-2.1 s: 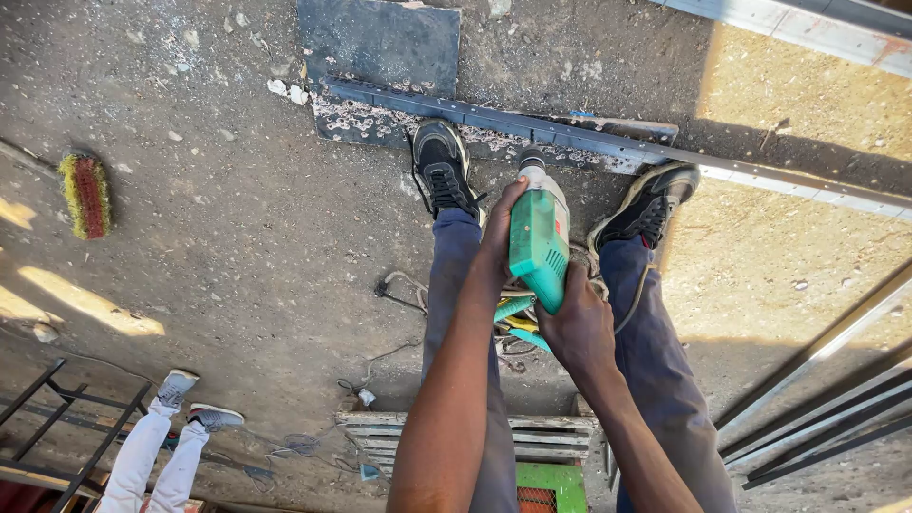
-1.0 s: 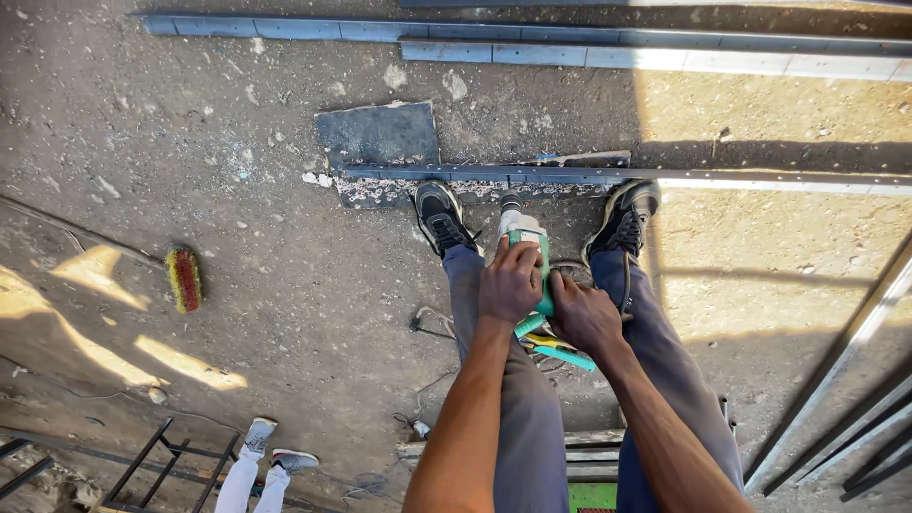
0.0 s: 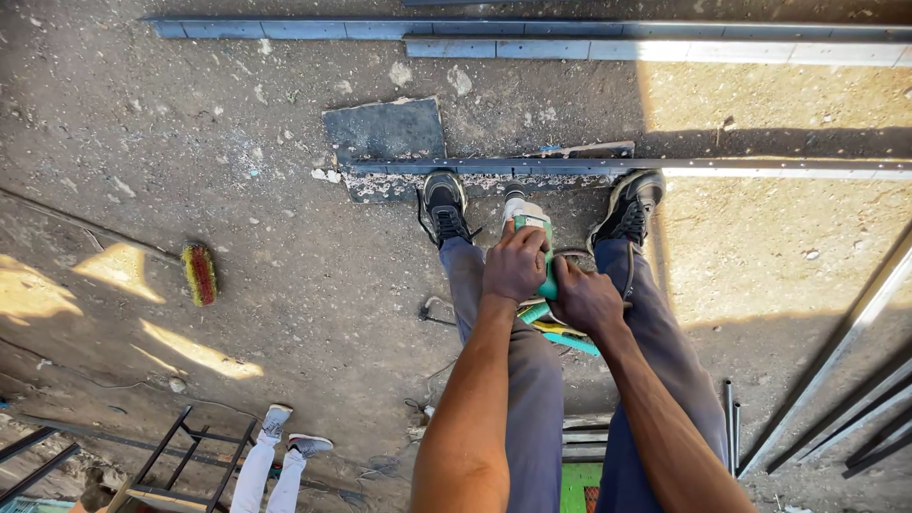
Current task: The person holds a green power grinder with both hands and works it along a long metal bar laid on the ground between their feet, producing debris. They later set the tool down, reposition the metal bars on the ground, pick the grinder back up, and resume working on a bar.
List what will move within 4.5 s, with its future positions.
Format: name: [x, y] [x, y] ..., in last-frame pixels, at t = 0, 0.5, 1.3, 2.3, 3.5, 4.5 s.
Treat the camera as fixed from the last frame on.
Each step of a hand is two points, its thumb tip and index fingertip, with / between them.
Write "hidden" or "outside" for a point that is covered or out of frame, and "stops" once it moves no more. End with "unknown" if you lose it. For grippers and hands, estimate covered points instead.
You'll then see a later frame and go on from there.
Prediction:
left hand: [538, 251]/[544, 254] [535, 251]/[541, 253] [522, 245]/[534, 250] [522, 242]/[532, 246] [519, 241]/[528, 244] [517, 236]/[527, 240]
right hand: [553, 299]/[559, 270] [547, 302]/[555, 272] [543, 291]/[548, 275] [544, 281]/[547, 276] stops

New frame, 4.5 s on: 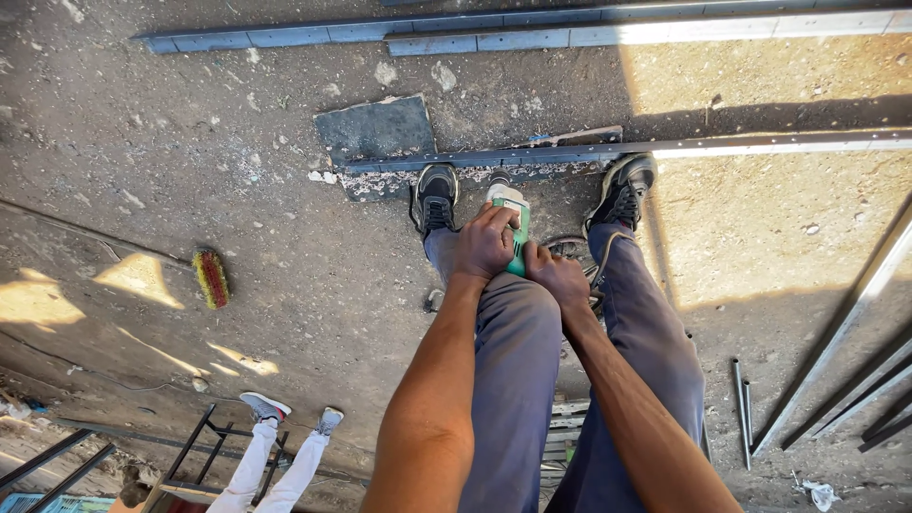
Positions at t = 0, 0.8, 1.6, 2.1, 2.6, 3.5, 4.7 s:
green power drill: [510, 224] [511, 230] [479, 251] [476, 237] [472, 235] stops
left hand: [503, 226]/[512, 230] [503, 221]/[512, 219] [498, 248]/[458, 226] [489, 233]/[453, 211] [481, 232]/[450, 210] [464, 229]/[444, 209] [466, 236]/[475, 237]
right hand: [532, 263]/[536, 262] [540, 264]/[539, 261] [501, 301]/[506, 279] [495, 288]/[504, 270] [489, 286]/[500, 266] [482, 289]/[487, 265] [493, 278]/[495, 260]

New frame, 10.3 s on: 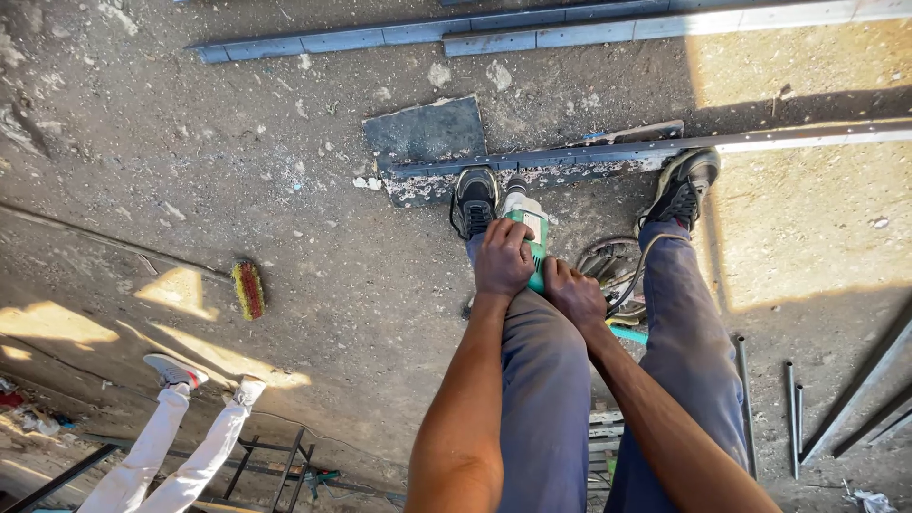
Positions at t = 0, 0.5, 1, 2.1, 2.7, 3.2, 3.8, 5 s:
green power drill: [526, 237] [528, 235] [531, 233] [533, 229] [533, 229] [534, 229] [533, 225] [499, 293]
left hand: [518, 243]/[529, 242] [524, 240]/[533, 239] [527, 237]/[536, 235] [532, 229]/[540, 229] [533, 231]/[541, 230] [530, 231]/[539, 230] [522, 229]/[529, 227] [511, 279]/[485, 262]
right hand: [552, 283]/[553, 274] [553, 285]/[553, 272] [557, 282]/[556, 270] [559, 281]/[554, 267] [560, 280]/[555, 270] [558, 278]/[557, 268] [563, 259]/[563, 255] [520, 344]/[528, 321]

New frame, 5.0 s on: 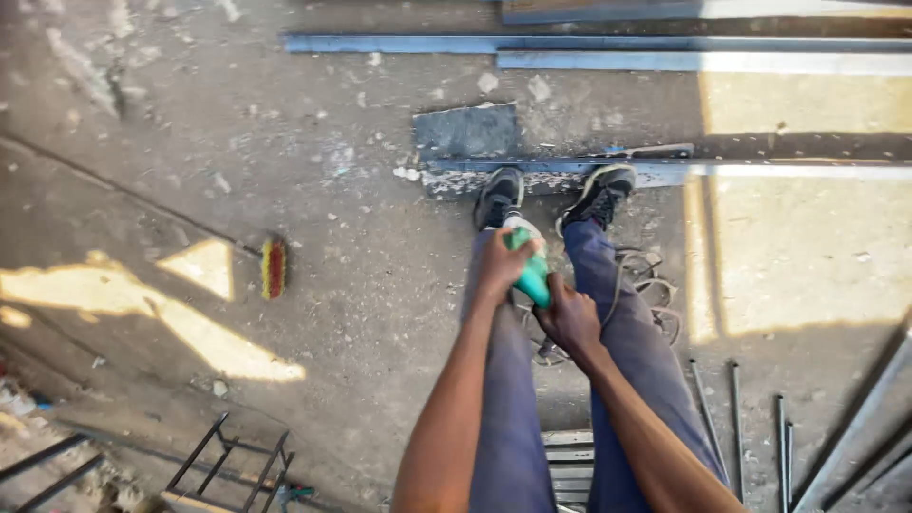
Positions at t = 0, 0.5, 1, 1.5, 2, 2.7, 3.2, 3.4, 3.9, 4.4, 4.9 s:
green power drill: [526, 259] [523, 232] [513, 220] [515, 218] [516, 217] [513, 214] [512, 210] [510, 215] [513, 215] [518, 213] [512, 205]
left hand: [540, 244]/[515, 234] [535, 216]/[504, 211] [524, 202]/[498, 197] [523, 202]/[502, 197] [523, 200]/[497, 196] [521, 195]/[496, 193] [510, 206]/[506, 197] [508, 216]/[509, 206] [518, 220]/[519, 216] [523, 218]/[530, 216] [511, 207]/[519, 207]
right hand: [540, 307]/[549, 287] [533, 276]/[544, 256] [524, 266]/[534, 246] [526, 265]/[537, 245] [526, 262]/[537, 242] [519, 260]/[532, 238] [519, 261]/[526, 240] [518, 265]/[525, 247] [530, 262]/[532, 255] [542, 257]/[543, 250] [533, 243]/[535, 241]

